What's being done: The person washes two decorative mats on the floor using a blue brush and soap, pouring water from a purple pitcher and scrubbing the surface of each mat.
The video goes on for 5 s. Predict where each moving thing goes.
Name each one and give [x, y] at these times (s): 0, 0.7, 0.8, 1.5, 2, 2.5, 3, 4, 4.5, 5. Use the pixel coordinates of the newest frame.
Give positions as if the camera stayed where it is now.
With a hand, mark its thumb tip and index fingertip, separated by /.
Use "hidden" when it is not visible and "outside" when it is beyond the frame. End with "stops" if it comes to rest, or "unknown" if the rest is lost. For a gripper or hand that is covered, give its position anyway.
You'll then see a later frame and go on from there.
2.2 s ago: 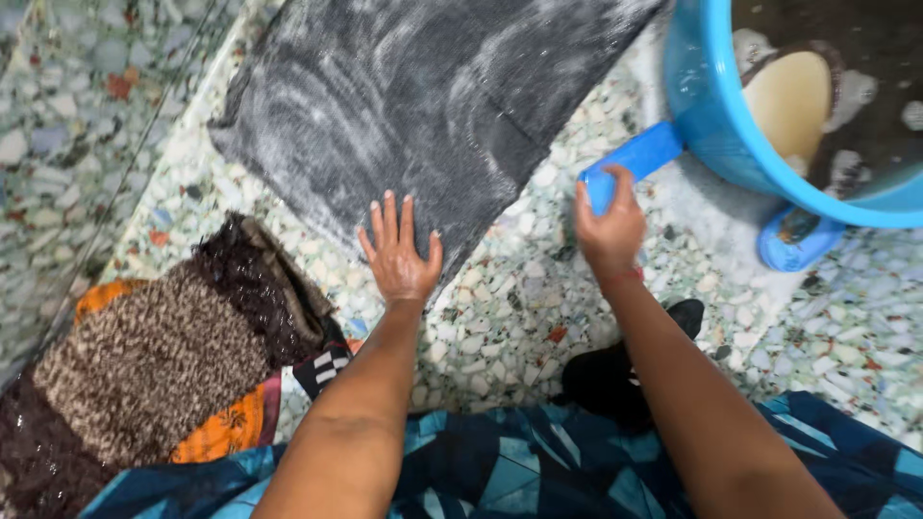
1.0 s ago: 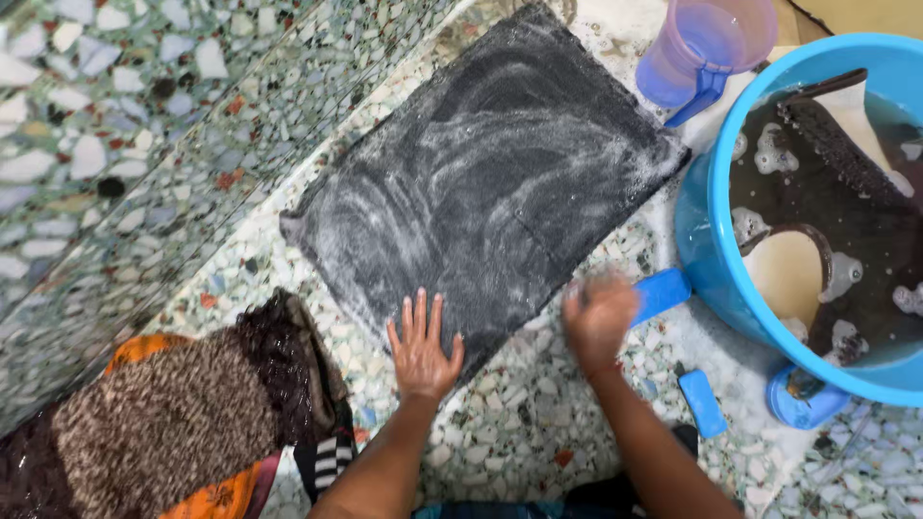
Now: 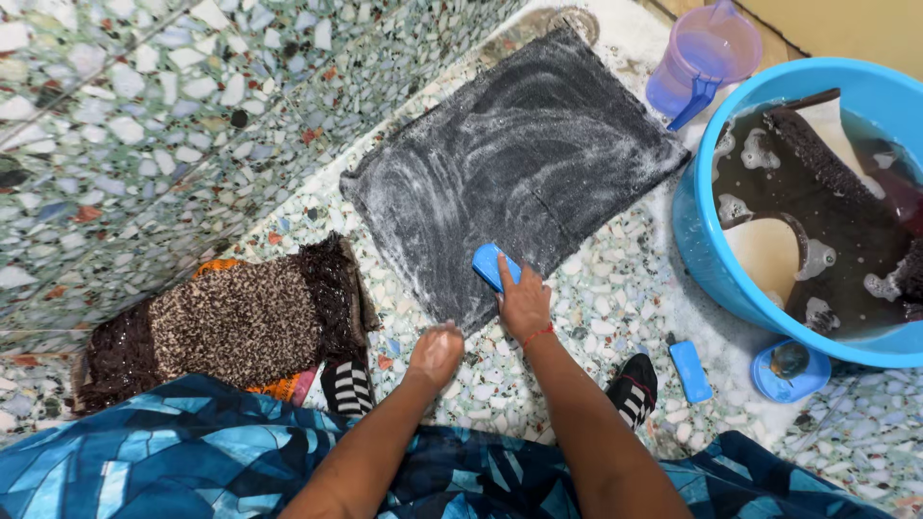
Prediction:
blue scrub brush: [498, 270] [436, 252] [436, 251] [380, 164] [379, 193] [432, 229] [454, 224] [543, 125] [514, 104] [443, 123]
left hand: [457, 353]/[455, 350] [474, 368]/[470, 315] [472, 370]/[480, 316] [490, 370]/[502, 334] [482, 377]/[498, 344] [481, 374]/[496, 350] [485, 371]/[498, 341] [477, 241]/[467, 209] [437, 213]/[401, 195] [439, 220]/[408, 204]
right hand: [498, 299]/[503, 255] [438, 293]/[415, 256] [433, 300]/[412, 268] [367, 227]/[355, 207] [369, 250]/[354, 229] [428, 291]/[413, 278] [429, 266]/[424, 242] [522, 131]/[534, 117] [486, 130]/[485, 112] [420, 157]/[419, 141]

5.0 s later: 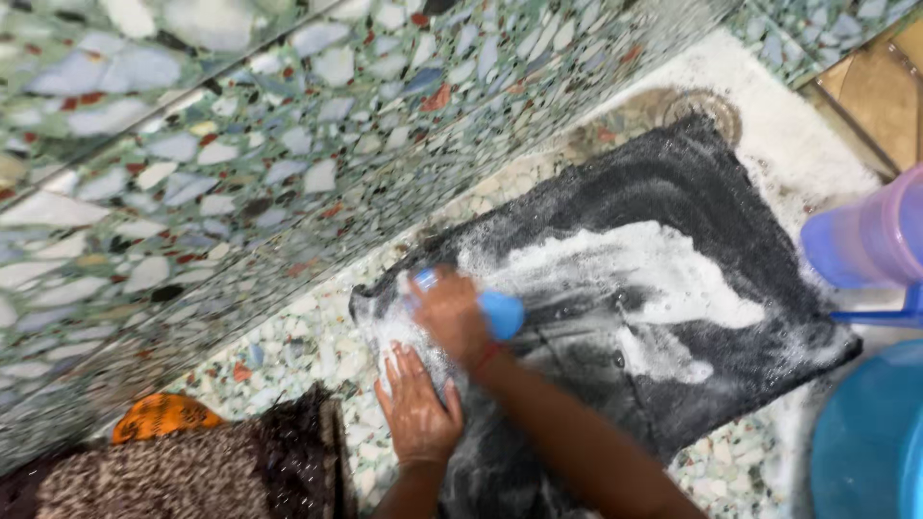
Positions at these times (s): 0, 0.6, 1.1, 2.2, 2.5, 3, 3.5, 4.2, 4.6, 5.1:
blue scrub brush: [469, 301] [437, 298] [600, 210] [523, 237] [499, 255] [533, 233] [673, 179] [652, 191] [594, 211] [455, 255]
right hand: [435, 286]/[437, 263] [383, 305]/[382, 268] [565, 211]/[558, 183] [510, 235]/[479, 207] [472, 238]/[499, 223] [487, 222]/[505, 205] [619, 168]/[626, 138] [602, 178]/[634, 157] [576, 214]/[551, 185] [441, 254]/[433, 226]

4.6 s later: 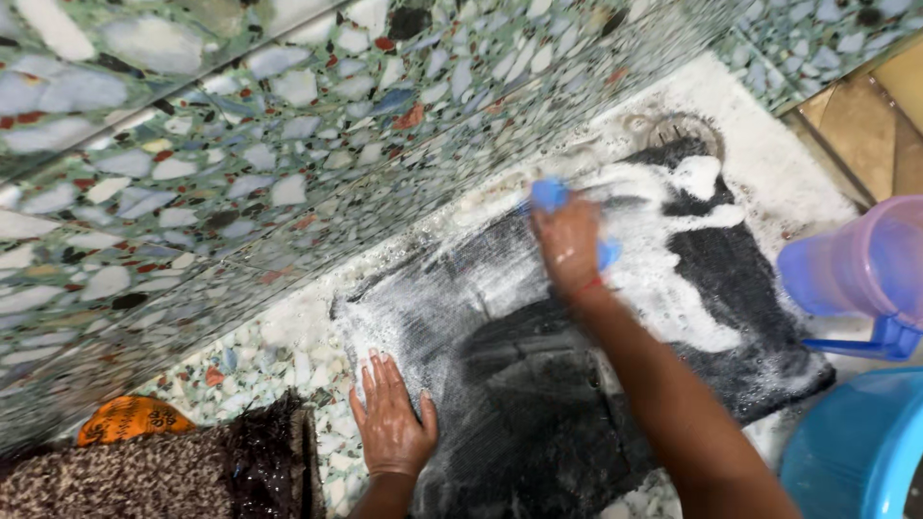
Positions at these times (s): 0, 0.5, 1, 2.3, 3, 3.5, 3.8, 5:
blue scrub brush: [575, 225] [435, 266] [511, 311] [435, 315] [457, 283] [488, 258] [655, 200] [475, 283]
left hand: [421, 392]/[382, 356] [423, 379]/[384, 344] [420, 388]/[379, 352] [421, 387]/[382, 351] [422, 388]/[384, 353] [422, 388]/[383, 356] [422, 389]/[381, 356] [527, 313]/[466, 260]
right hand: [558, 228]/[533, 197] [421, 264]/[413, 237] [503, 295]/[510, 271] [425, 301]/[419, 270] [426, 273]/[450, 289] [477, 244]/[477, 212] [613, 197]/[638, 159] [546, 382]/[576, 352]

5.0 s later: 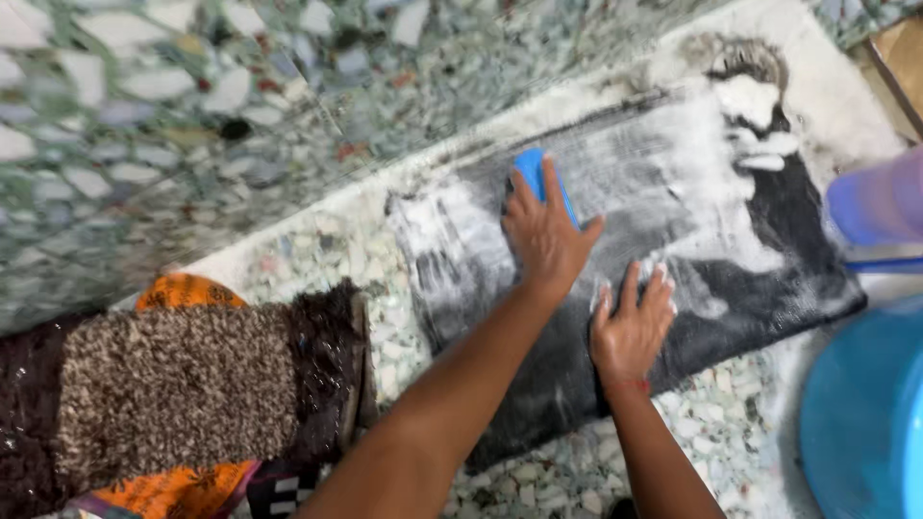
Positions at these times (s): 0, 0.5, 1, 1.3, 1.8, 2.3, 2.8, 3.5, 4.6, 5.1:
blue scrub brush: [547, 190] [438, 232] [543, 253] [435, 241] [449, 220] [570, 166] [411, 238] [393, 229] [490, 211] [452, 200]
left hand: [596, 222]/[541, 165] [464, 257]/[445, 193] [544, 283]/[556, 229] [459, 266]/[458, 206] [463, 232]/[466, 181] [588, 194]/[580, 136] [433, 260]/[419, 210] [403, 255]/[403, 202] [427, 234]/[413, 182] [403, 200]/[393, 189]
right hand: [604, 293]/[635, 267] [608, 293]/[638, 268] [606, 301]/[637, 277] [606, 301]/[637, 276] [604, 303]/[634, 277] [601, 299]/[633, 275] [609, 299]/[642, 274] [605, 296]/[635, 273] [464, 233]/[462, 166] [423, 226]/[411, 172]

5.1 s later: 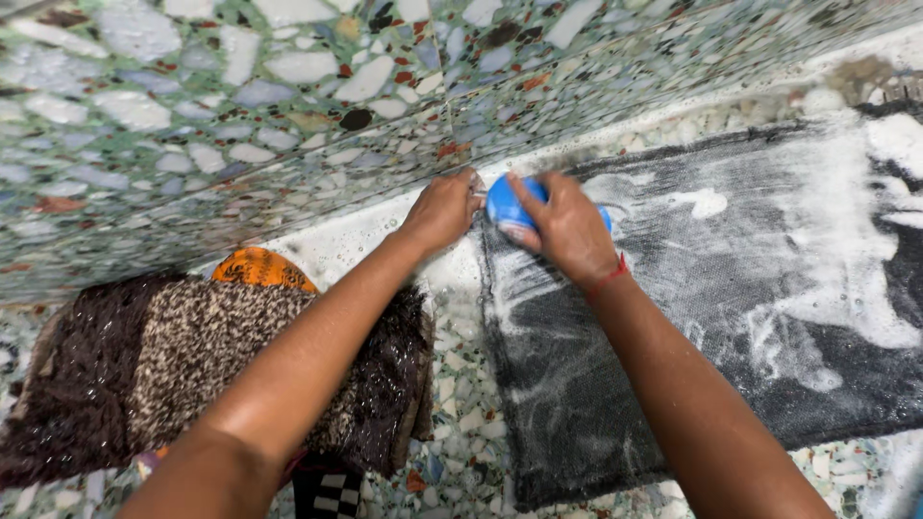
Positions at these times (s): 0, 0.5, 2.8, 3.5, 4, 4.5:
blue scrub brush: [547, 211] [569, 382] [561, 242] [565, 298] [625, 400] [869, 358]
left hand: [488, 200]/[478, 187] [467, 187]/[469, 187] [472, 170]/[473, 173] [478, 190]/[470, 186] [528, 386]/[544, 357] outside
right hand: [509, 232]/[509, 174] [532, 412]/[516, 359] [512, 268]/[503, 222] [523, 328]/[517, 279] [584, 412]/[614, 364] [801, 335]/[832, 299]

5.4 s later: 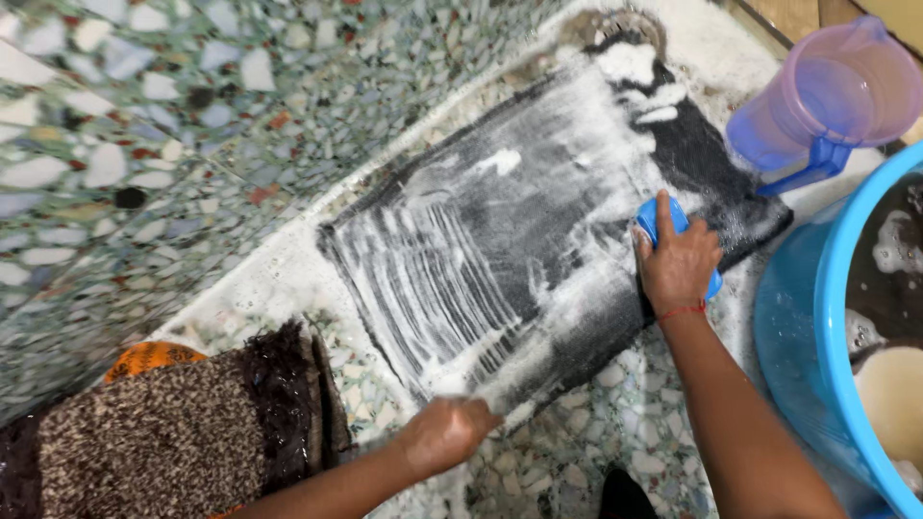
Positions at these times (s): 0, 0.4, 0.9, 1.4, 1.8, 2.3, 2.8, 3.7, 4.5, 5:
blue scrub brush: [678, 248] [459, 290] [493, 257] [550, 215] [622, 148] [594, 152] [462, 198] [630, 137] [441, 201] [459, 189]
left hand: [472, 423]/[490, 408] [416, 299]/[372, 274] [406, 297]/[375, 276] [399, 314]/[375, 285] [397, 311]/[375, 284] [399, 312]/[379, 284] [405, 309]/[379, 282] stops
right hand: [632, 233]/[659, 192] [431, 288]/[425, 248] [483, 238]/[482, 210] [516, 204]/[526, 176] [565, 148]/[578, 109] [553, 145]/[544, 129] [439, 192]/[421, 172] [581, 125]/[589, 96] [427, 191]/[409, 170] [435, 186]/[429, 167]

